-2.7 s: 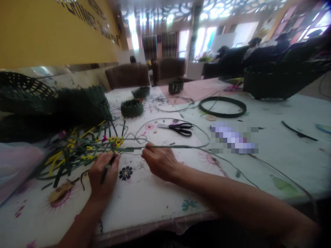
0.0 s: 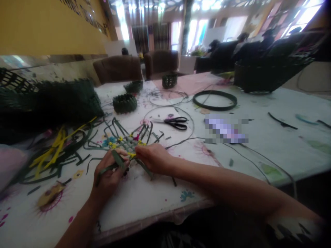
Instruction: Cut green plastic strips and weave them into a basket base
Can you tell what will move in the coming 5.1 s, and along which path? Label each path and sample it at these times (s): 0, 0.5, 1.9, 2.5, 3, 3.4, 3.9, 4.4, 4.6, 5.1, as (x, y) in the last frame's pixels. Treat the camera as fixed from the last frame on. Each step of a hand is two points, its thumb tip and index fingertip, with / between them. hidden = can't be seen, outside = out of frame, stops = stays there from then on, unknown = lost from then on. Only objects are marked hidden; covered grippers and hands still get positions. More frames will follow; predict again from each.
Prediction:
green and yellow woven basket base: (127, 147) (128, 148) (122, 148) (117, 148) (116, 149) (122, 150) (123, 152) (123, 152) (122, 151) (125, 151)
long green plastic strip: (181, 143) (182, 141) (182, 141) (184, 164) (181, 146) (180, 140) (181, 148) (183, 146) (183, 148) (184, 143)
left hand: (126, 162)/(126, 161) (132, 163)/(127, 166) (124, 157)/(123, 156) (125, 159)/(127, 159) (121, 156)/(121, 156) (126, 160)/(126, 159) (128, 163)/(128, 162) (123, 162)/(126, 167) (122, 164)/(126, 169) (121, 160)/(124, 161)
right hand: (140, 157)/(140, 158) (143, 158)/(139, 157) (138, 156)/(140, 160) (135, 168)/(137, 174) (143, 155)/(137, 153) (143, 156)/(141, 156) (133, 162)/(136, 162) (146, 159)/(135, 161) (143, 158)/(131, 157) (144, 160)/(138, 159)

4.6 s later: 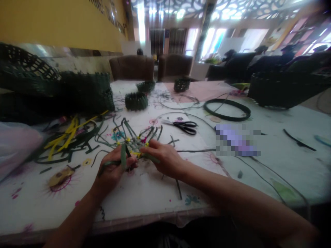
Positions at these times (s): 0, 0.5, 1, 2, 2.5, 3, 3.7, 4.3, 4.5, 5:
green and yellow woven basket base: (133, 145) (136, 145) (144, 130) (145, 140) (146, 139) (145, 136) (143, 138) (144, 139) stops
long green plastic strip: (194, 151) (194, 147) (202, 141) (199, 146) (200, 146) (198, 149) (199, 144) (200, 145) (201, 142) (204, 142)
left hand: (133, 157)/(135, 163) (132, 153)/(134, 155) (126, 149)/(127, 146) (140, 152)/(138, 156) (144, 153)/(144, 153) (145, 149)/(144, 148) (144, 151)/(144, 152) (143, 152)/(144, 150) (146, 153)/(146, 152) (144, 149)/(142, 150)
right hand: (152, 155)/(140, 153) (152, 158)/(146, 156) (161, 138)/(157, 139) (156, 155)/(153, 156) (154, 155)/(154, 158) (152, 148)/(149, 146) (151, 146)/(151, 150) (150, 145)/(152, 147) (151, 144)/(153, 147) (157, 144)/(152, 145)

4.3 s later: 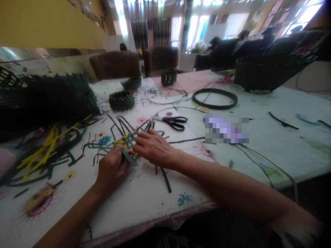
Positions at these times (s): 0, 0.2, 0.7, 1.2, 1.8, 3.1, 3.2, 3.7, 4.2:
green and yellow woven basket base: (129, 143) (130, 144) (130, 145) (125, 144) (118, 140) stops
long green plastic strip: (187, 141) (188, 137) (191, 137) (188, 127) (186, 112) (176, 71) (175, 68) (191, 120) (194, 125)
left hand: (130, 157)/(131, 154) (133, 158)/(133, 156) (130, 154)/(128, 154) (125, 151)/(125, 153) (109, 146)/(108, 145) (110, 146)/(109, 149) stops
right hand: (135, 148)/(139, 150) (137, 147)/(140, 149) (143, 147)/(138, 148) (143, 143)/(136, 146) (145, 131)/(140, 130) unknown

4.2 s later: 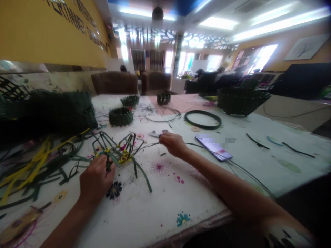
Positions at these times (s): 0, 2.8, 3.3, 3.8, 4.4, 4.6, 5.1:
green and yellow woven basket base: (117, 154) (118, 155) (118, 155) (118, 156) (123, 159) stops
long green plastic strip: (189, 144) hidden (153, 109) (173, 130) (176, 166) (175, 164) (186, 166)
left hand: (111, 162)/(110, 166) (115, 165)/(116, 166) (114, 163)/(112, 165) (112, 161)/(111, 162) (117, 164)/(116, 165) (115, 162)/(115, 163) (121, 166)/(120, 165)

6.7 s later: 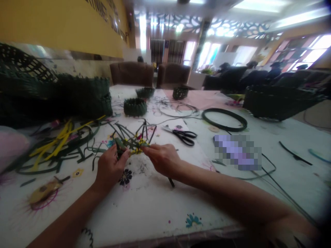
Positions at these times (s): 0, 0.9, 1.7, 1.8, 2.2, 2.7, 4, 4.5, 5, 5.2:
long green plastic strip: (217, 172) (218, 171) (221, 172) (222, 173) (211, 171) (204, 165) (202, 164) (200, 163) (199, 155) (200, 154)
left hand: (128, 150)/(126, 152) (129, 151)/(126, 154) (128, 151)/(129, 156) (126, 151)/(128, 155) (125, 147)/(128, 152) (134, 160)/(134, 158) (140, 154)/(139, 155) (137, 154)/(137, 154) (134, 152)/(133, 152) (135, 153)/(134, 153)
right hand: (150, 153)/(141, 149) (146, 154)/(139, 148) (149, 152)/(144, 153) (149, 153)/(144, 154) (149, 155)/(143, 156) (152, 146)/(148, 148) (147, 155)/(142, 155) (153, 146)/(148, 147) (151, 153)/(147, 152) (149, 150)/(148, 152)

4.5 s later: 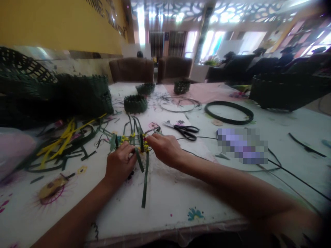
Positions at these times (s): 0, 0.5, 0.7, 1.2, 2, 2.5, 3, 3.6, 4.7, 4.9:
long green plastic strip: (202, 158) (201, 149) (201, 149) (184, 135) (181, 116) (185, 124) (190, 136) (192, 146) (198, 160) (198, 152)
left hand: (137, 151)/(138, 151) (134, 149)/(133, 149) (135, 149)/(135, 150) (139, 152)/(139, 150) (132, 146)/(132, 149) (134, 147)/(135, 150) (136, 150)/(137, 152) (132, 147)/(133, 148) (136, 150)/(136, 154) (135, 148)/(134, 150)
right hand: (153, 142)/(149, 143) (152, 149)/(148, 148) (150, 146)/(149, 148) (145, 149)/(145, 151) (146, 143)/(143, 144) (149, 139)/(147, 139) (145, 153)/(143, 155) (138, 153)/(142, 171) (143, 151)/(143, 150) (145, 150)/(147, 154)

